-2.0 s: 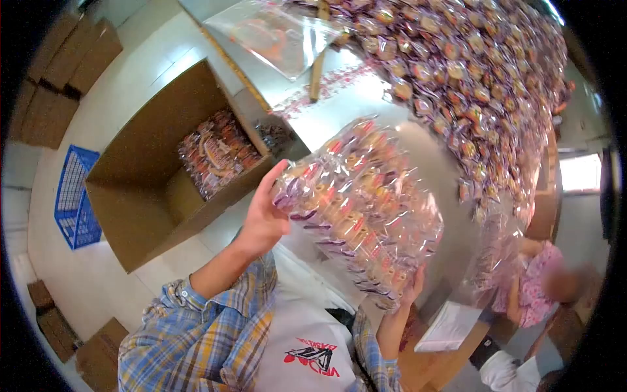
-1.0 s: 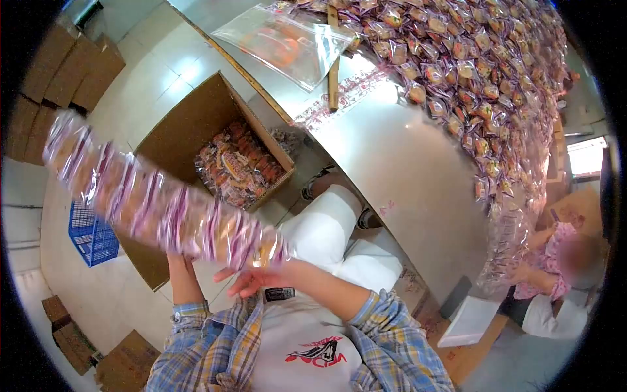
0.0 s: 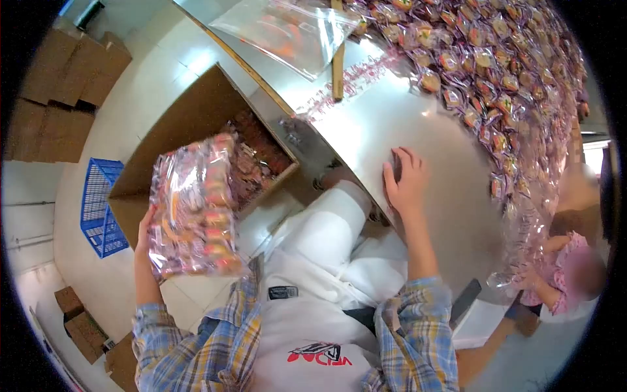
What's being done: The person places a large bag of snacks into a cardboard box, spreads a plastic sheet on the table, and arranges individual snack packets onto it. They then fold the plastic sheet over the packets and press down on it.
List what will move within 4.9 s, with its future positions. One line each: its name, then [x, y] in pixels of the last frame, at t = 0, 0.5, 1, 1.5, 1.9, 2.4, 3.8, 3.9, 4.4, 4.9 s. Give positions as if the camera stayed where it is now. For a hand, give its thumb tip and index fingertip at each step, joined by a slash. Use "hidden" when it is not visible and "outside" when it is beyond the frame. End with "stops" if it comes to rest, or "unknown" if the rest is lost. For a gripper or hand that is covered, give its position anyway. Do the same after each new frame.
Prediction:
large filled bag of snacks: [194, 208] [241, 158] [238, 158] [233, 157] [236, 156] [269, 161] stops
clear printed plastic bag: hidden hidden hidden hidden hidden [301, 23] outside outside [563, 47] [469, 199]
stack of printed plastic bags: [284, 32] [284, 32] [284, 32] [284, 32] [284, 32] [284, 32] [327, 5] [325, 7] [332, 11] [332, 11]
left hand: [150, 206]/[164, 203] [210, 156]/[219, 163] [232, 169]/[241, 177] [238, 174]/[235, 176] [242, 170]/[232, 176] [332, 42]/[323, 29] outside unknown
right hand: [388, 166]/[395, 151] [387, 165]/[395, 152] [391, 166]/[399, 153] [391, 167]/[398, 155] [391, 166]/[397, 156] [394, 167]/[401, 157] [402, 166]/[404, 160] [402, 166]/[403, 161] [432, 169]/[426, 155] [472, 264]/[464, 245]

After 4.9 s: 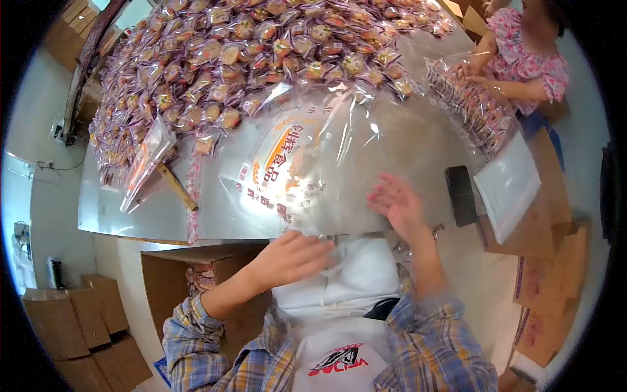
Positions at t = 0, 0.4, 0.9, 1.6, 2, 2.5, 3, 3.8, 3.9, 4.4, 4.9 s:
clear printed plastic bag: [304, 162] [316, 175] [317, 182] [311, 186] [304, 188] [313, 179] [297, 180] [303, 188] [305, 194] [302, 187] [304, 187]
left hand: [311, 257]/[322, 251] [320, 246]/[316, 201] [285, 236]/[273, 211] [281, 202]/[281, 198] [242, 201]/[216, 181] [240, 206]/[233, 202] [214, 209]/[215, 205] [257, 184]/[250, 164] [239, 184]/[228, 163] [241, 190]/[236, 170] [242, 188]/[233, 171]
right hand: [398, 181]/[380, 174] [380, 186]/[390, 170] [395, 162]/[414, 138] [370, 183]/[380, 155] [385, 181]/[394, 169] [393, 170]/[393, 170] [389, 199]/[379, 196] [364, 176]/[361, 150] [364, 176]/[362, 151] [338, 118]/[337, 90] [205, 152]/[193, 126]

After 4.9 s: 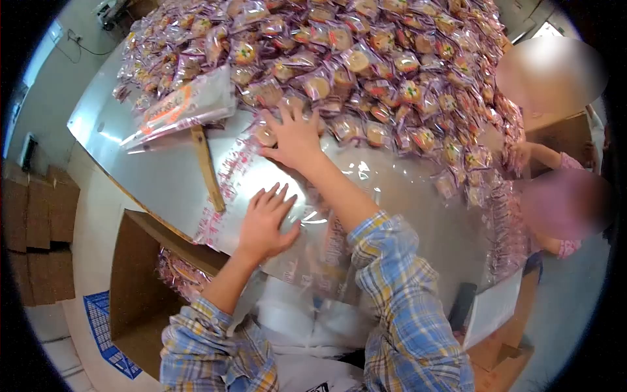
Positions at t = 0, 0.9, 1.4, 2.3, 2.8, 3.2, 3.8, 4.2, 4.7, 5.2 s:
purple-edged snack packet: hidden hidden hidden hidden hidden hidden hidden hidden [431, 158] [433, 239]
right hand: [266, 149]/[269, 110] [308, 102]/[310, 56] [288, 81]/[294, 35] [318, 43]/outside [400, 94]/[380, 49] [347, 126]/[349, 73] [368, 58]/[364, 30] [397, 220]/[407, 181] [429, 177]/[433, 141] [435, 257]/[431, 225]

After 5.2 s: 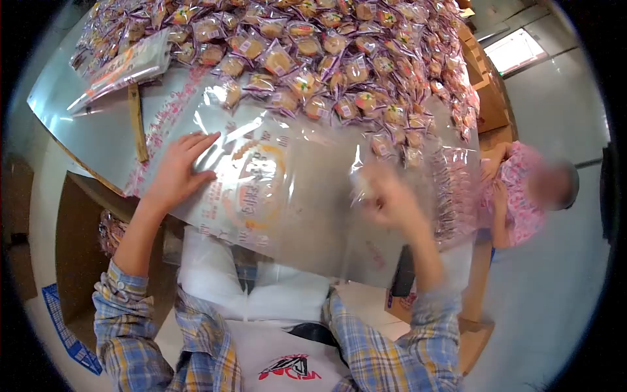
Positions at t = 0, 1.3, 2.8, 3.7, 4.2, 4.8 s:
clear printed plastic bag: [274, 191] [337, 222] [333, 212] [334, 230] [349, 229] [328, 216]
purple-edged snack packet: [364, 186] [348, 314] [345, 296] [344, 277] [403, 269] [346, 273]
left hand: [212, 174]/[217, 134] [326, 278]/[344, 255] [299, 316]/[311, 314] [302, 313]/[317, 310] [292, 313]/[306, 313] [302, 289]/[303, 286]
right hand: [368, 208]/[360, 170] [345, 315]/[333, 272] [338, 285]/[348, 243] [365, 244]/[355, 225] [418, 268]/[396, 235] [331, 264]/[355, 231]

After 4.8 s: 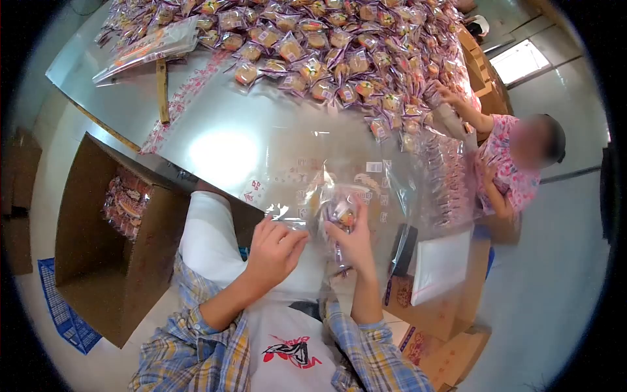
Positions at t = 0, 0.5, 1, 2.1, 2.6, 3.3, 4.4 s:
clear printed plastic bag: [328, 191] [326, 206] [326, 207] [297, 217] [304, 218] [300, 215] [294, 199]
purple-edged snack packet: hidden hidden [300, 214] [244, 192] [255, 191] [246, 194] [244, 177]
purple-edged snack packet: hidden [299, 201] [299, 201] [299, 201] [299, 201] [299, 201] [267, 184]
purple-edged snack packet: [342, 213] [346, 180] [330, 213] stops
left hand: [300, 240]/[301, 235] [314, 263]/[311, 261] [316, 268]/[310, 269] [321, 307]/[318, 300] [231, 189]/[228, 179] [251, 200]/[240, 186] [253, 184]/[221, 162]
right hand: [329, 221]/[352, 196] [340, 192]/[352, 167] [288, 219]/[299, 199] [248, 212]/[231, 182] [254, 210]/[252, 179] [250, 217]/[253, 185] [273, 202]/[281, 174]

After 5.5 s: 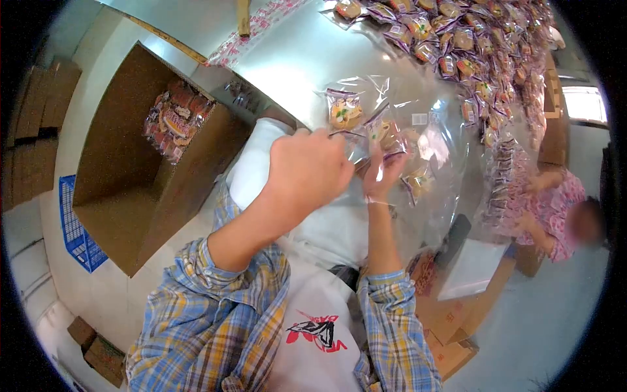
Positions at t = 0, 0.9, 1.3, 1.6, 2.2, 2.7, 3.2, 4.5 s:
clear printed plastic bag: [392, 152] [383, 161] [383, 163] [384, 163] [389, 159] stops
purple-edged snack packet: [344, 110] [344, 110] [344, 110] [344, 110] [344, 110] [322, 114] [314, 107] [326, 88]
purple-edged snack packet: [387, 135] [380, 136] [381, 138] [381, 138] [393, 141] [391, 126] [376, 123] [419, 114]
left hand: [340, 158]/[327, 158] [273, 97]/[270, 116] [250, 105]/[257, 116] [221, 93]/[229, 97] [321, 103]/[314, 90] [336, 123]/[319, 93] [325, 108]/[294, 84] [339, 81]/[330, 66]
right hand: [373, 144]/[398, 131] [370, 144]/[394, 132] [372, 144]/[395, 132] [370, 144]/[393, 134] [363, 143]/[390, 116] [377, 128]/[362, 107] [315, 145]/[346, 101] [348, 121]/[370, 93]

